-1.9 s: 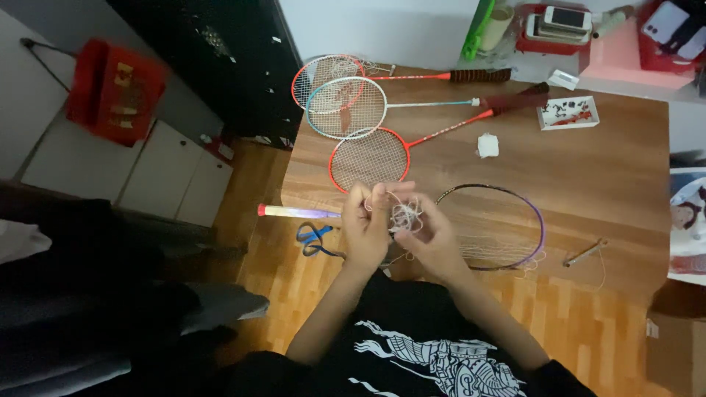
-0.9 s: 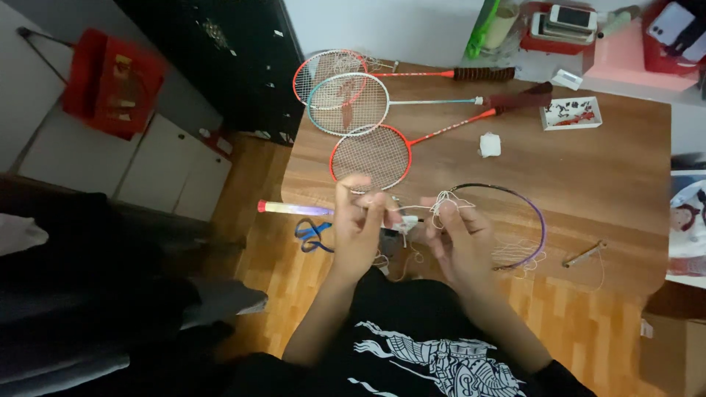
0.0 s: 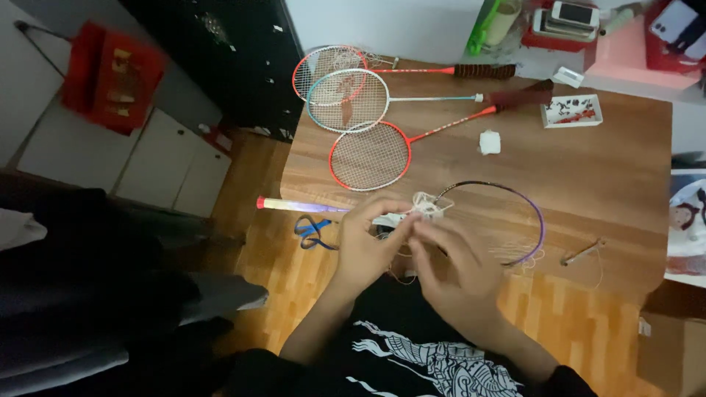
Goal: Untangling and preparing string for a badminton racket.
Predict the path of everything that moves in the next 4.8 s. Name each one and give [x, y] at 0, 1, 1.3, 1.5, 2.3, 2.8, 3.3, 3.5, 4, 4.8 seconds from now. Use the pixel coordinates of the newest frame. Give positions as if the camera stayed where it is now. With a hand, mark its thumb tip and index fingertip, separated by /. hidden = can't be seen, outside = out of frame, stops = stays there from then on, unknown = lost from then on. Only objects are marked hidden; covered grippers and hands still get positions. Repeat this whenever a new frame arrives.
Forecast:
tangled white racket string: [427, 206] [427, 208] [421, 206] [423, 207] [426, 220] [423, 220] [430, 217] [431, 214] [432, 222] [440, 225]
left hand: [413, 223]/[412, 212] [427, 232]/[415, 227] [416, 224]/[411, 224] [421, 224]/[414, 224] [422, 235]/[414, 232] [419, 234]/[415, 233] [429, 228]/[427, 227] [430, 229]/[427, 224] [429, 236]/[424, 226] [430, 237]/[428, 231]
right hand: [419, 247]/[424, 230] [433, 225]/[432, 223] [430, 220]/[431, 219] [426, 224]/[431, 216] [434, 222]/[432, 230] [425, 234]/[430, 228] [431, 231]/[437, 233] [432, 228]/[439, 228] [433, 233]/[440, 235] [448, 221]/[454, 226]

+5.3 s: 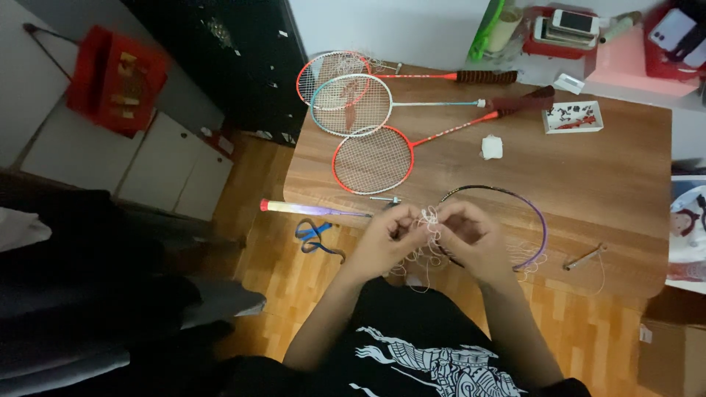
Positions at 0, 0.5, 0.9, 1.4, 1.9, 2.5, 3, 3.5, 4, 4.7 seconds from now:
tangled white racket string: [428, 226] [428, 221] [405, 208] [423, 239] [434, 223] [448, 230] [432, 235] [436, 228] stops
left hand: [434, 229]/[430, 230] [417, 223]/[414, 218] [391, 200]/[387, 201] [415, 213]/[417, 216] [436, 224]/[433, 211] [431, 223]/[432, 213] [431, 225]/[430, 215] [428, 218]/[431, 210] [432, 222]/[432, 210] [431, 223]/[430, 218]
right hand: [432, 233]/[435, 220] [443, 223]/[449, 199] [471, 227]/[483, 221] [427, 232]/[436, 224] [441, 216]/[459, 213] [461, 217]/[470, 214] [429, 244]/[437, 240] [451, 218]/[460, 221] [443, 222]/[446, 218] [438, 233]/[445, 240]

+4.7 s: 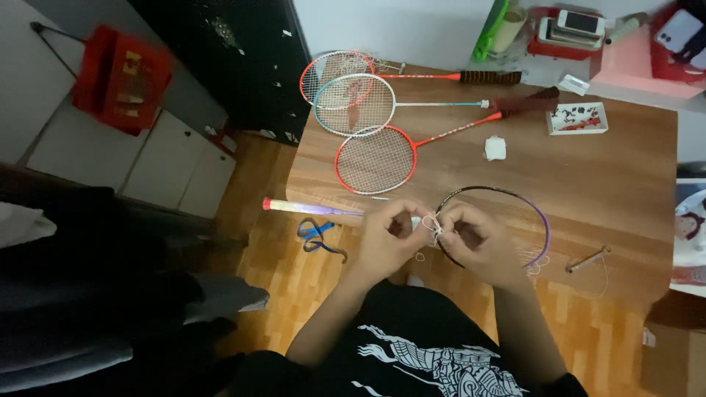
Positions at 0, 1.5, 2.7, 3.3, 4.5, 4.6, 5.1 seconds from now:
tangled white racket string: [432, 225] [439, 234] [442, 204] [463, 224] [467, 252] [466, 253] [474, 250]
left hand: [432, 222]/[430, 217] [431, 218]/[431, 217] [382, 208]/[395, 206] [410, 227]/[423, 242] [448, 253]/[448, 245] [447, 254]/[448, 247] [454, 265]/[458, 253]
right hand: [438, 231]/[445, 239] [453, 220]/[457, 218] [667, 215]/[665, 217] [654, 223]/[650, 222] outside/[659, 292] [654, 279]/[654, 279] [542, 269]/[540, 249]

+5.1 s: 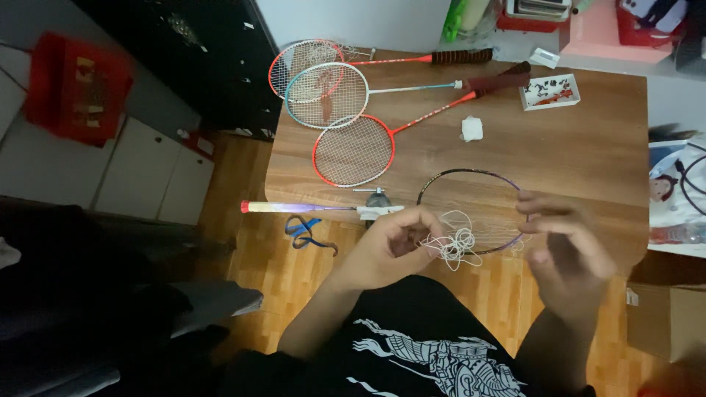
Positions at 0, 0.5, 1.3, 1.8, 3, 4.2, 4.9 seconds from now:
tangled white racket string: [455, 239] [447, 252] [452, 249] [450, 251] [434, 228] [446, 222] [413, 232]
left hand: [436, 255]/[439, 243] [440, 255]/[443, 243] [444, 260]/[442, 233] [438, 258]/[437, 231] [419, 231]/[424, 225] [425, 226]/[414, 191] [412, 225]/[422, 212]
right hand: [523, 252]/[520, 232] [457, 250]/[460, 231] [453, 236]/[461, 245] [453, 237]/[462, 248] [423, 255]/[447, 203] [459, 214]/[459, 211] [475, 208]/[454, 186]

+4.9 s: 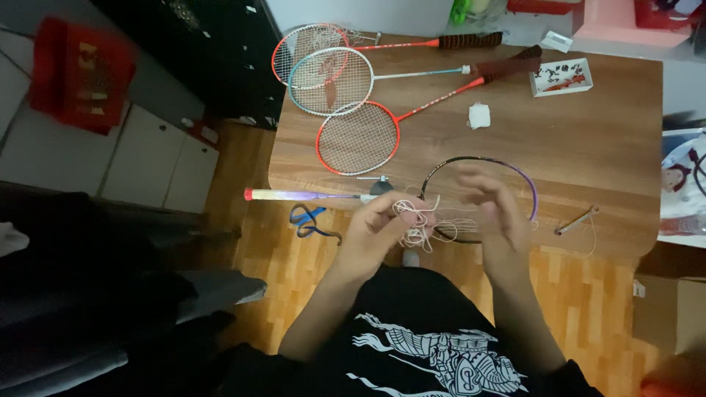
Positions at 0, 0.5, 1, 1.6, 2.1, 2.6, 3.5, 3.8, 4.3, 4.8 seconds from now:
tangled white racket string: [416, 223] [414, 227] [409, 212] [360, 220] [323, 185] [350, 95] [380, 204] [375, 209] [417, 224] [416, 223]
left hand: [415, 216]/[425, 203] [406, 213]/[419, 200] [399, 206]/[408, 204] [354, 226]/[362, 179] [314, 191]/[319, 182] [344, 93]/[351, 77] [372, 190]/[395, 192] [360, 211]/[397, 187] [416, 245]/[420, 204] [400, 215]/[421, 204]
right hand: [480, 199]/[459, 177] [455, 209]/[445, 197] [466, 211]/[465, 207] [543, 189]/[554, 173] [611, 207]/[602, 215] unknown

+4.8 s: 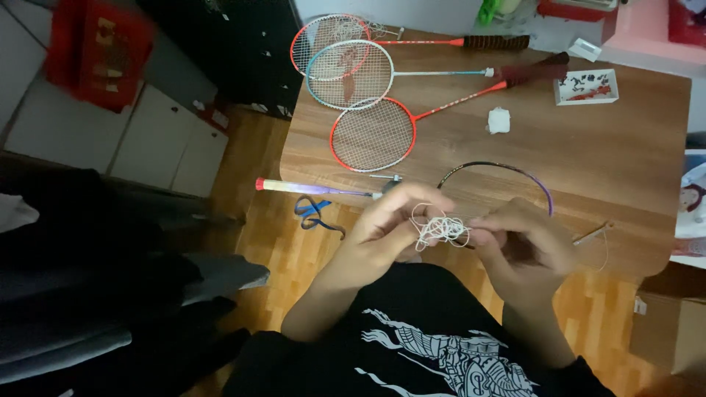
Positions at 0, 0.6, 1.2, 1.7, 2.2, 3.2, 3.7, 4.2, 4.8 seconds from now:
tangled white racket string: [440, 229] [440, 224] [437, 226] [437, 230] [432, 222] [458, 224] [452, 219] stops
left hand: [426, 220]/[448, 210] [458, 236]/[458, 214] [459, 229]/[453, 221] [465, 237]/[461, 227] [451, 223]/[449, 217] [444, 231]/[442, 229] [462, 240]/[457, 210] [462, 233]/[462, 225] [459, 232]/[455, 225]
right hand: [470, 225]/[475, 222] [467, 222]/[473, 218] [463, 224]/[469, 222] [463, 226]/[471, 223] [455, 215]/[465, 214] [477, 218]/[478, 218] [479, 223]/[481, 221] [478, 221]/[477, 220] [471, 219]/[472, 216]

